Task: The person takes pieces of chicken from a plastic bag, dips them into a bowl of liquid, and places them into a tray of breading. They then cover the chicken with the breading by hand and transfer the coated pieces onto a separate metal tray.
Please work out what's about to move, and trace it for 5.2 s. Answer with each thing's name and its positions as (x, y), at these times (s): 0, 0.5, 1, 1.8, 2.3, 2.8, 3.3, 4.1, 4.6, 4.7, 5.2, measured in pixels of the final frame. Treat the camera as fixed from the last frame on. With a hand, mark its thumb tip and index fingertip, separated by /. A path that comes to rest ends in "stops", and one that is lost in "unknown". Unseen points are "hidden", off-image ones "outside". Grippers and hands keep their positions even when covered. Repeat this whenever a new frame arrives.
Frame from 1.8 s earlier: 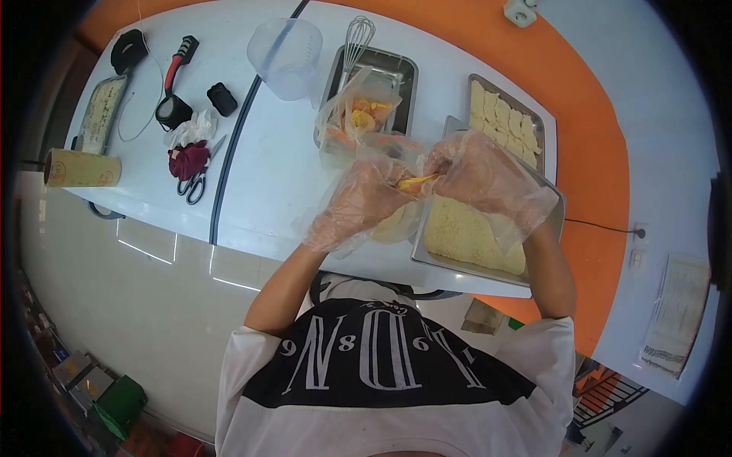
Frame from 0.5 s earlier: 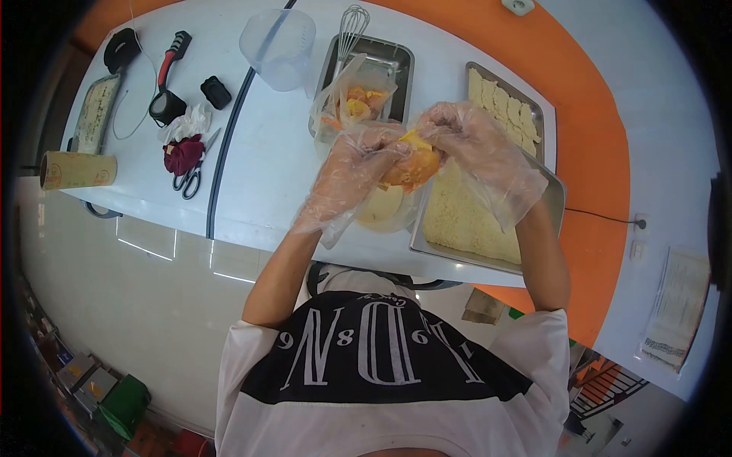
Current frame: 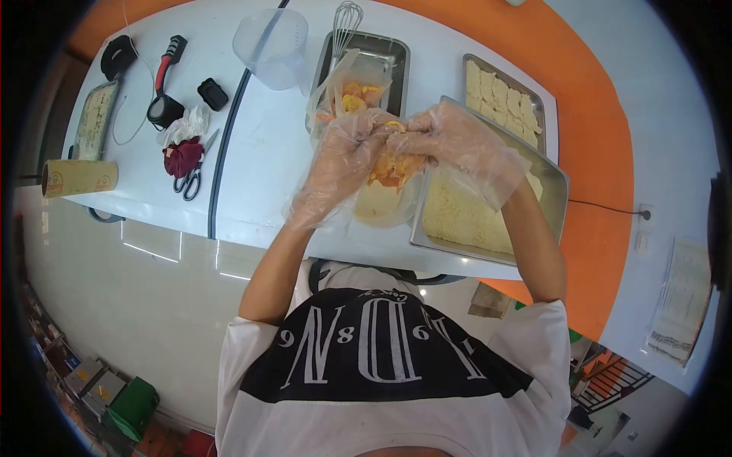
raw chicken piece: (396, 160) (399, 140) (400, 152) (372, 173) (371, 199) (374, 195) (375, 176) (387, 154) (376, 192) (383, 158) (467, 175)
left hand: (384, 129)/(398, 124) (400, 153)/(405, 119) (310, 147)/(311, 132) (314, 199)/(319, 197) (315, 196)/(321, 193) (317, 200)/(323, 197) (332, 204)/(337, 204) (345, 215)/(347, 212) (346, 216)/(349, 211) (350, 217)/(351, 211) (326, 218)/(329, 208)
right hand: (394, 145)/(391, 145) (416, 123)/(412, 121) (413, 143)/(407, 141) (365, 198)/(368, 199) (372, 183)/(376, 185) (385, 178)/(384, 177) (385, 172)/(399, 164) (389, 150)/(408, 149) (389, 165)/(403, 164) (405, 145)/(418, 145) (512, 175)/(519, 176)

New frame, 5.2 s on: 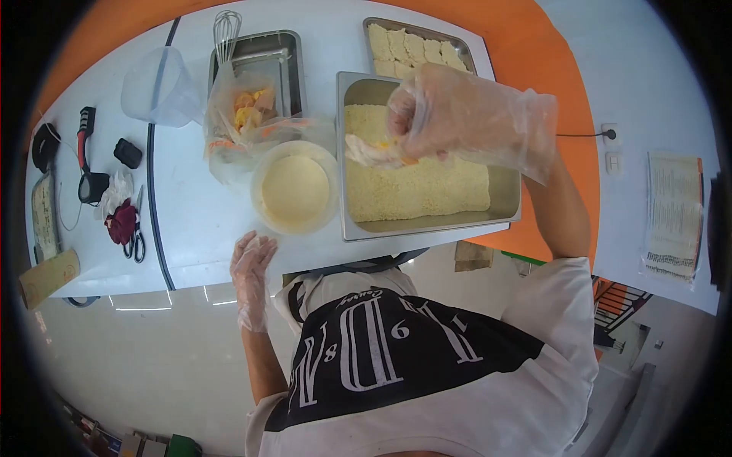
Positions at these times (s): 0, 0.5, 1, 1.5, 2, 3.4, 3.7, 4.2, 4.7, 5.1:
raw chicken piece: hidden hidden hidden hidden (216, 101) (249, 104) (248, 118) (255, 140) (278, 203) (288, 199)
left hand: (252, 242)/(255, 229) (253, 246)/(253, 233) (209, 239)/(215, 224) (203, 227)/(213, 215) (195, 121)/(229, 104) (233, 92)/(242, 83) (237, 108)/(241, 90) (250, 144)/(247, 115) (196, 217)/(199, 199) (223, 227)/(229, 212)
right hand: (403, 149)/(419, 143) (379, 71)/(372, 69) (241, 117)/(240, 119) (239, 124)/(237, 117) (235, 99)/(225, 94) (264, 63)/(263, 62) (251, 77)/(258, 70) (264, 111)/(269, 104) (290, 190)/(295, 184) (282, 178)/(285, 173)

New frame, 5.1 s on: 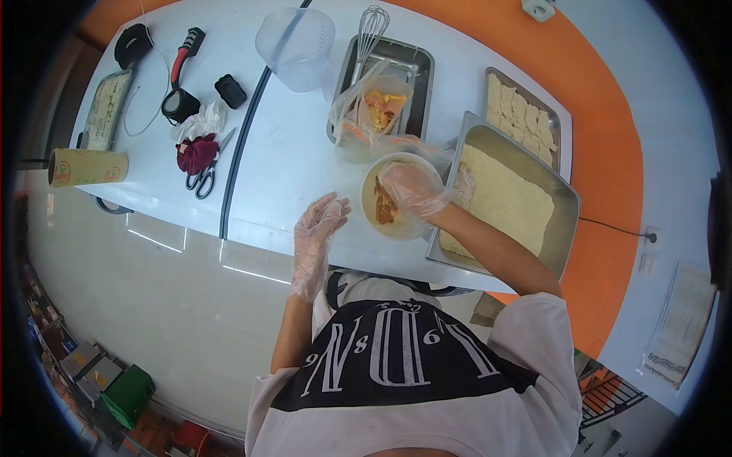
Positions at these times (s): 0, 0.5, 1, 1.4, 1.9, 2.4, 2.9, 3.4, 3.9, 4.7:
raw chicken piece: (384, 202) (385, 192) (389, 205) (408, 183) (414, 171) (400, 199) (474, 170) (514, 212) (489, 202) (489, 202)
left hand: (335, 204)/(337, 192) (340, 202)/(340, 189) (352, 215)/(351, 206) (362, 216)/(363, 209) (360, 220)/(362, 212) (363, 221)/(364, 212) (356, 224)/(354, 216) (357, 223)/(349, 218) (351, 222)/(346, 217) (309, 213)/(312, 207)
right hand: (389, 181)/(391, 178) (398, 210)/(398, 209) (411, 190)/(415, 185) (411, 202)/(407, 195) (430, 171)/(427, 165) (422, 188)/(428, 182) (515, 181)/(509, 166) (545, 207)/(544, 203) (518, 137)/(508, 131) (377, 101)/(381, 94)

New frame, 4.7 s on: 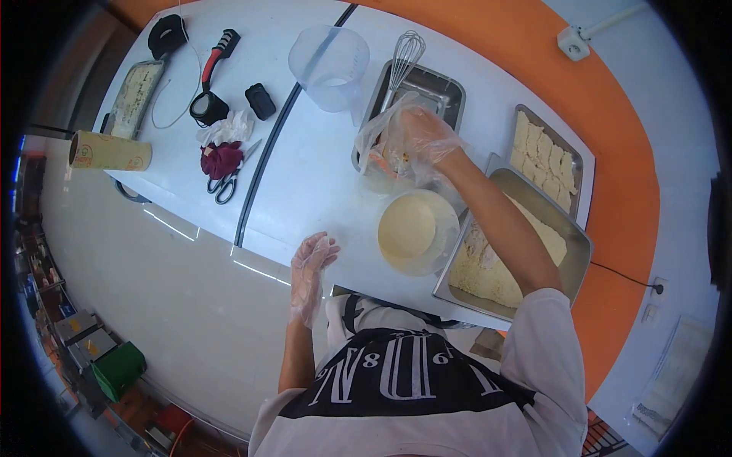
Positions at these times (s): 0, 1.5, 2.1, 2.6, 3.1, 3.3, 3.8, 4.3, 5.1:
raw chicken piece: hidden (430, 122) (430, 117) (427, 108) (416, 124) (410, 122) (416, 124) (430, 129) (430, 124)
left hand: (324, 239)/(327, 232) (422, 118)/(428, 106) (428, 123)/(420, 99) (425, 111)/(426, 96) (411, 100)/(411, 97) (400, 99)/(400, 95) (420, 108)/(418, 103) (425, 114)/(428, 104) (439, 122)/(427, 98)
right hand: (404, 134)/(408, 127) (456, 101)/(446, 95) (431, 128)/(424, 105) (433, 113)/(428, 96) (434, 119)/(432, 116) (446, 112)/(441, 109) (428, 116)/(428, 115) (451, 110)/(448, 111) (461, 100)/(452, 99)

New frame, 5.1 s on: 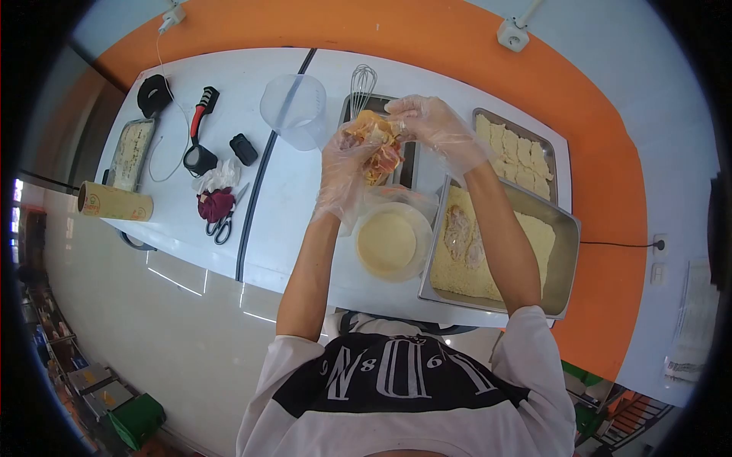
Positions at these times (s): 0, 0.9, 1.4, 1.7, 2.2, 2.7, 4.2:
raw chicken piece: (375, 141) (393, 159) (381, 250) (382, 247) (382, 258) (384, 256) (375, 258)
left hand: (380, 136)/(370, 120) (378, 193)/(364, 168) (326, 241)/(324, 227) (330, 250)/(330, 240) (331, 245)/(331, 237) (338, 252)/(339, 244) (365, 267)/(363, 259)
right hand: (395, 114)/(391, 116) (406, 145)/(404, 139) (390, 236)/(391, 230) (383, 234)/(387, 234) (382, 257)/(387, 257) (388, 247)/(390, 246) (397, 244)/(400, 247)

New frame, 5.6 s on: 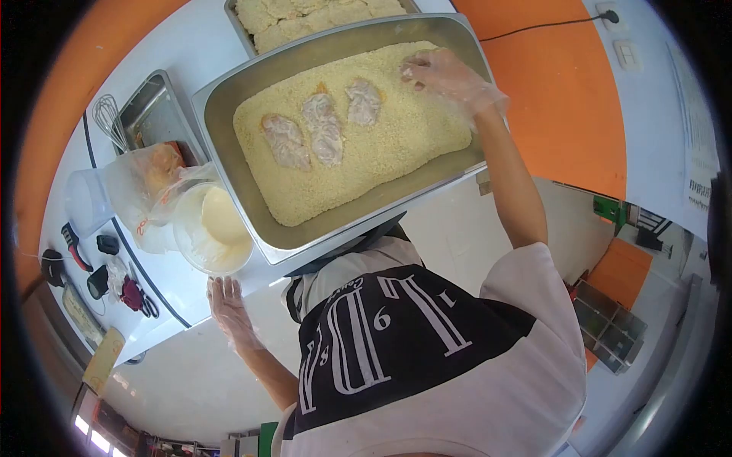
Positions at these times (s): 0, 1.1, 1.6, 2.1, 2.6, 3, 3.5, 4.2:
raw chicken piece: hidden hidden (137, 206) (113, 212) (112, 226) (112, 217) (121, 229) (109, 267)
left hand: (212, 282)/(211, 275) (159, 275)/(153, 267) (137, 242)/(107, 225) (113, 215)/(114, 188) (120, 235)/(114, 209) (99, 235)/(103, 210) (100, 243)/(101, 224) (121, 249)/(70, 241)
right hand: (403, 70)/(405, 72) (157, 191)/(159, 184) (144, 190)/(147, 179) (100, 208)/(130, 187) (101, 212)/(108, 199) (106, 211)/(112, 194) (131, 204)/(134, 193) (113, 284)/(100, 261)

